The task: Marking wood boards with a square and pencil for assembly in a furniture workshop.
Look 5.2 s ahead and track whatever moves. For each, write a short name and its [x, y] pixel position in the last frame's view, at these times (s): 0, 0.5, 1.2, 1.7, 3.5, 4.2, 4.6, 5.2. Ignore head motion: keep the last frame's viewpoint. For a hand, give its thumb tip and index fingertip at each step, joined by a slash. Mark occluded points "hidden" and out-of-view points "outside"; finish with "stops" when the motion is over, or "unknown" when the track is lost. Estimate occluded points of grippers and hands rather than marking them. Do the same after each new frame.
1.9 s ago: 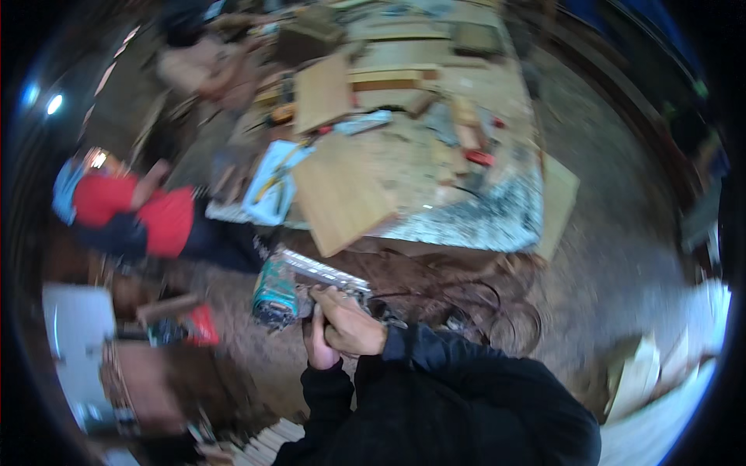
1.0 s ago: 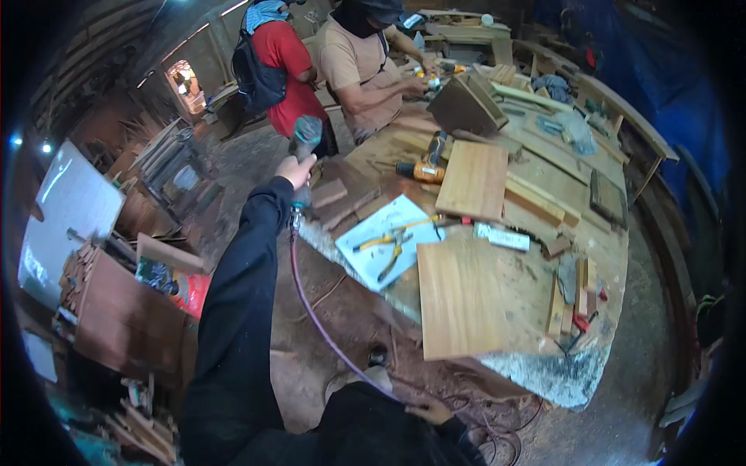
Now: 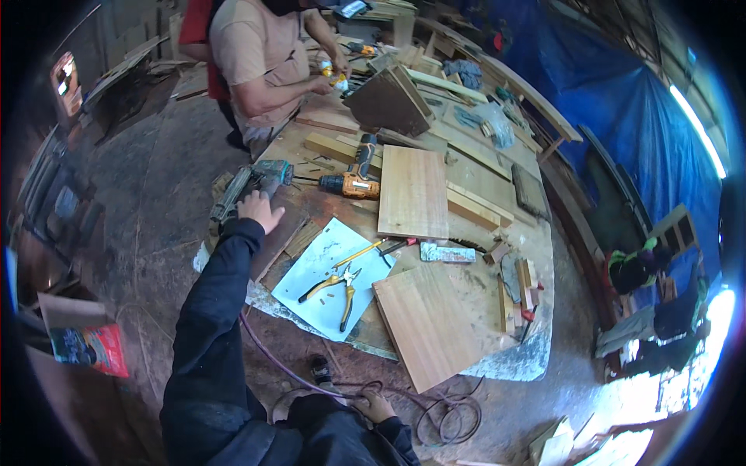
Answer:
teal pneumatic nail gun: [259, 186] [254, 183] [238, 179] [62, 207] [148, 220] [251, 183] [254, 188] [334, 235]
stack of light wooden boards: [428, 324] [428, 324] [432, 309] [430, 305] [428, 301] [427, 309] [431, 312] [421, 311]
purple air hose: [286, 370] [298, 335] [326, 348] [252, 380] [249, 411] [281, 353] [282, 354] [323, 331]
left hand: [283, 212]/[263, 197] [284, 201]/[269, 184] [251, 192]/[230, 167] [84, 223]/[61, 214] [150, 250]/[121, 221] [263, 197]/[248, 180] [274, 203]/[255, 181] [402, 356]/[398, 320]
right hand: [352, 402]/[361, 396] [422, 337]/[426, 325] [432, 316]/[444, 309] [428, 314]/[438, 307] [432, 314]/[441, 301] [432, 323]/[437, 313] [434, 324]/[440, 316] [451, 317]/[459, 305]

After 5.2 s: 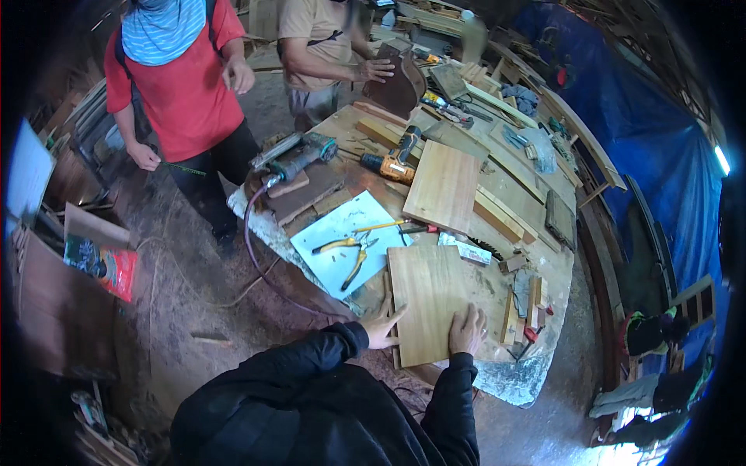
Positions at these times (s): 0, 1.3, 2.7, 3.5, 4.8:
stack of light wooden boards: [429, 303] [432, 301] [441, 309] stops
left hand: [398, 342]/[405, 305] [406, 384]/[391, 343] [417, 318]/[423, 306] [420, 324]/[427, 307] [421, 324]/[427, 310]
right hand: [456, 317]/[467, 308] [462, 311]/[475, 309] [472, 321]/[481, 321] [476, 326]/[480, 327] [479, 324]/[480, 329]

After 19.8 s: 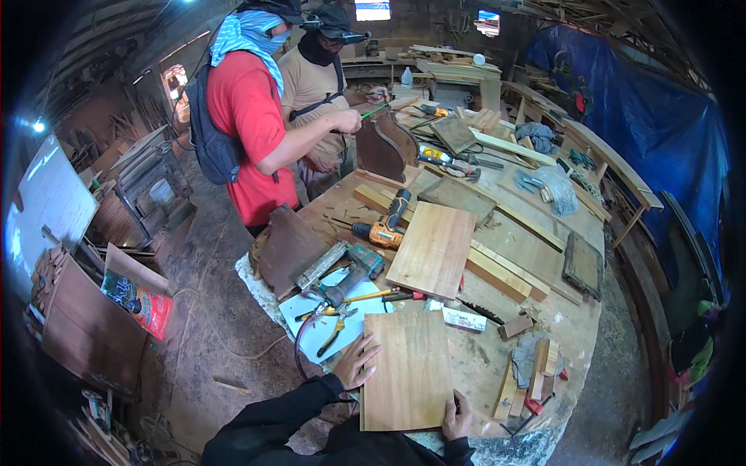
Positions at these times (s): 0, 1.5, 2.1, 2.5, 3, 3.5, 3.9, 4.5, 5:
right hand: [450, 400]/[454, 391] [430, 418]/[459, 396] [423, 422]/[457, 398] stops

